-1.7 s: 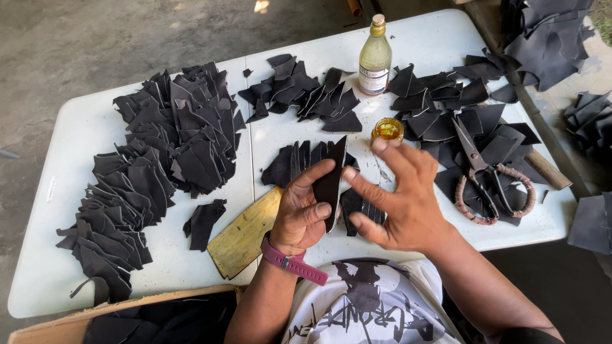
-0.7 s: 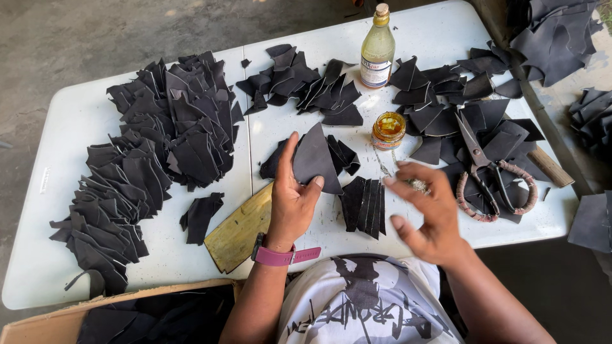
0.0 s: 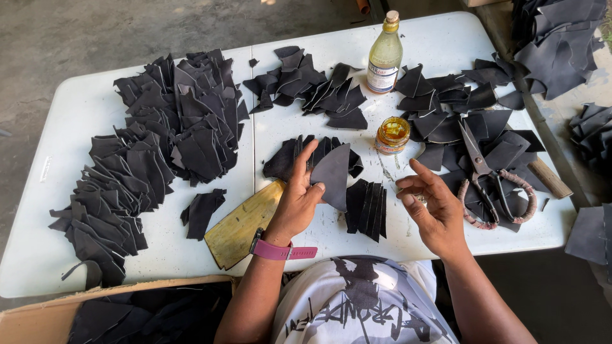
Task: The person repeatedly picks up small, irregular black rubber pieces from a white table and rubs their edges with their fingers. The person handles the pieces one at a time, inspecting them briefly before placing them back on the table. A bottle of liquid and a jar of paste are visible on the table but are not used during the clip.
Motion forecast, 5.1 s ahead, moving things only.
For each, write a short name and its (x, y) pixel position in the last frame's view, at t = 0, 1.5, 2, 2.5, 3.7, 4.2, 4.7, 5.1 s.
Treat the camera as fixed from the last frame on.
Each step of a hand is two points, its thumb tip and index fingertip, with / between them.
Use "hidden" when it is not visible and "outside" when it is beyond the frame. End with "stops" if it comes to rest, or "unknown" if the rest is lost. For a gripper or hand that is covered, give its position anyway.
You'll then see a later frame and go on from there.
black triangular rubber piece: (332, 177) (332, 181) (277, 157) hidden hidden (280, 155) stops
black rounded triangular rubber piece: (349, 119) (349, 119) (349, 119) (347, 122) (344, 132) (351, 151) (360, 156) (366, 159)
left hand: (320, 187)/(314, 142) (320, 182)/(317, 154) (262, 160)/(268, 152) (326, 139)/(326, 130) (331, 136)/(317, 91) (354, 158)/(337, 117) (352, 153)/(348, 130) (361, 151)/(360, 139)
right hand: (404, 198)/(412, 164) (403, 195)/(409, 164) (403, 193)/(408, 163) (395, 156)/(396, 131) (412, 158)/(413, 136) (369, 169)/(395, 116) (377, 163)/(409, 120) (370, 162)/(393, 122)

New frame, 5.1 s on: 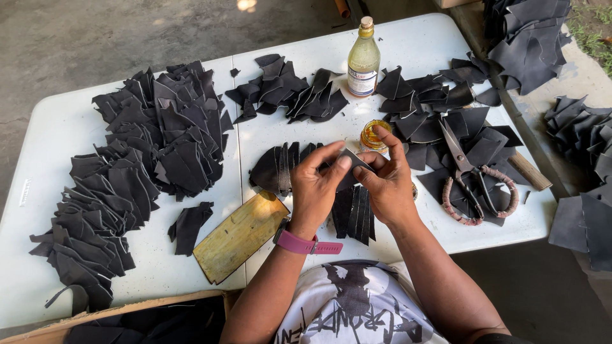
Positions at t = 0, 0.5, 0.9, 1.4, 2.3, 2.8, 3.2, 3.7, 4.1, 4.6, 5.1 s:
black rounded triangular rubber piece: (350, 167) (352, 172) (352, 172) (344, 167) (327, 181) (329, 189) (326, 185) (320, 181) (319, 175) (328, 184) (324, 179)
left hand: (344, 160)/(344, 148) (350, 159)/(348, 152) (347, 157)/(346, 152) (334, 153)/(326, 142) (326, 188)/(322, 162) (331, 195)/(330, 164) (327, 191)/(325, 162) (323, 186)/(319, 157) (313, 178)/(310, 149) (323, 188)/(322, 163) (309, 183)/(307, 153)
right hand: (355, 169)/(375, 129) (357, 164)/(374, 130) (352, 169)/(370, 131) (353, 171)/(375, 133) (391, 191)/(368, 157) (366, 195)/(347, 162) (360, 211)/(347, 180) (354, 232)/(342, 198) (369, 234)/(361, 207) (362, 212)/(352, 177) (367, 216)/(352, 197)

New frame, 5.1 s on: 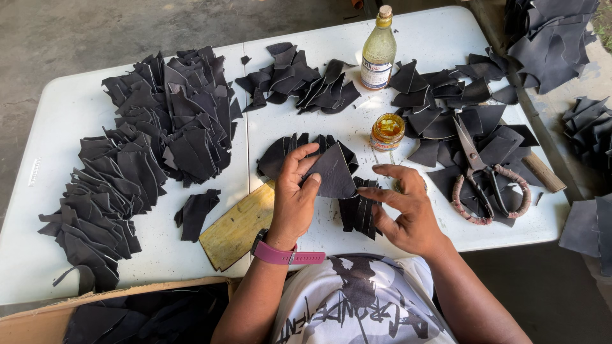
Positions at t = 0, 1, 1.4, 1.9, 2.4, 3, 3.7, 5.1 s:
black rounded triangular rubber piece: (334, 173) (316, 184) (331, 184) (343, 200) stops
black pointed rubber piece: hidden hidden hidden hidden (339, 95) (327, 85) (309, 132) (340, 175)
left hand: (319, 176)/(319, 146) (309, 181)/(302, 153) (319, 187)/(318, 184) (324, 204)/(332, 200) (320, 98)/(323, 93) (317, 105)/(311, 81) (306, 142)/(284, 105) (331, 187)/(337, 153)
right hand: (376, 212)/(363, 192) (397, 196)/(392, 174) (414, 184)/(414, 163) (415, 172)/(419, 147) (391, 148)/(389, 133) (385, 152)/(382, 135) (404, 157)/(393, 133) (378, 189)/(373, 134)

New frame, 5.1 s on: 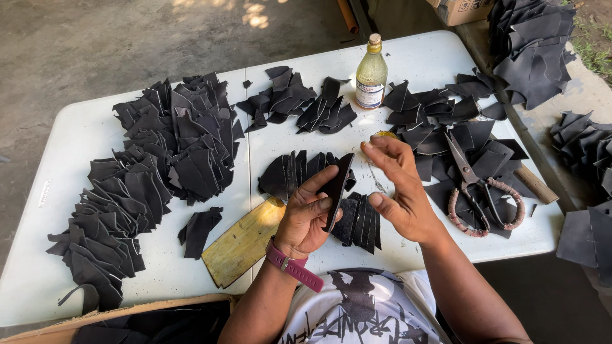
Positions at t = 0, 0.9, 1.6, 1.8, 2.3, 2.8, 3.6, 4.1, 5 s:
black pointed rubber piece: (338, 189) (331, 185) (331, 183) (328, 179) (328, 180) (323, 177) (316, 175) (248, 159) (260, 177)
left hand: (329, 201)/(334, 169) (324, 197)/(329, 167) (325, 196)/(329, 164) (321, 192)/(323, 163) (322, 199)/(325, 162) (318, 196)/(318, 160) (326, 194)/(302, 156) (249, 167)/(245, 161) (263, 163)/(270, 146)
right hand: (373, 201)/(366, 150) (359, 224)/(349, 192) (358, 234)/(347, 203) (352, 252)/(340, 228) (349, 221)/(337, 190) (346, 268)/(329, 241) (377, 231)/(372, 208) (419, 200)/(425, 175) (386, 160)/(387, 140)

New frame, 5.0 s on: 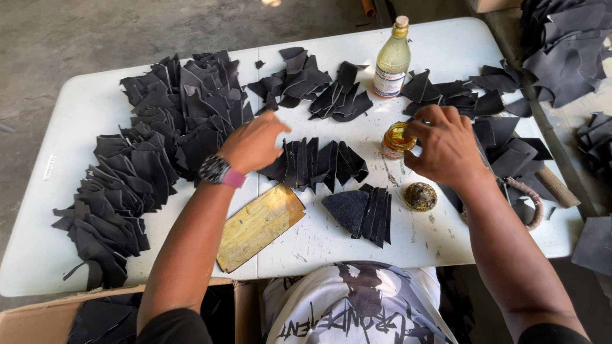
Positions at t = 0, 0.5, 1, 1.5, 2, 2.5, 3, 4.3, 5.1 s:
large black triangular rubber piece: hidden hidden (349, 93) (338, 80) (336, 104) (365, 159) (371, 160) (360, 180) (360, 180)
left hand: (277, 150)/(286, 133) (345, 107)/(344, 110) (339, 92)/(342, 92) (330, 62)/(333, 59) (324, 123)/(312, 103) (345, 164)/(346, 147) (317, 157)/(318, 121) (352, 190)/(360, 155) (352, 189)/(362, 156)
right hand: (407, 155)/(409, 134) (402, 159)/(399, 142) (418, 162)/(412, 137) (427, 151)/(431, 117) (421, 178)/(418, 146) (383, 188)/(423, 133) (382, 181)/(424, 134) (393, 212)/(383, 172) (385, 209)/(382, 173)

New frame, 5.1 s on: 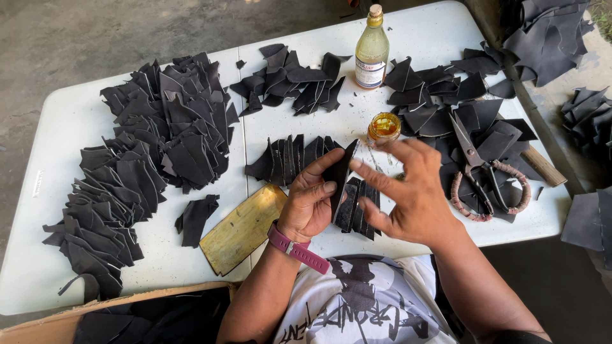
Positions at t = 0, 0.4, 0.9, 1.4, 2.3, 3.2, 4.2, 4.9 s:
large black triangular rubber piece: (340, 176) (339, 177) (338, 168) (332, 167) (321, 160) (319, 160) (324, 170) (338, 187)
left hand: (333, 185)/(340, 151) (333, 186)/(339, 152) (330, 187)/(337, 149) (331, 188)/(330, 147) (323, 180)/(315, 141) (323, 180)/(313, 146) (323, 190)/(319, 151) (329, 200)/(331, 165)
right hand: (365, 202)/(358, 167) (361, 209)/(351, 164) (360, 213)/(344, 186) (374, 237)/(360, 211) (362, 208)/(339, 180) (355, 227)/(340, 191) (354, 246)/(338, 207) (364, 186)/(364, 135)

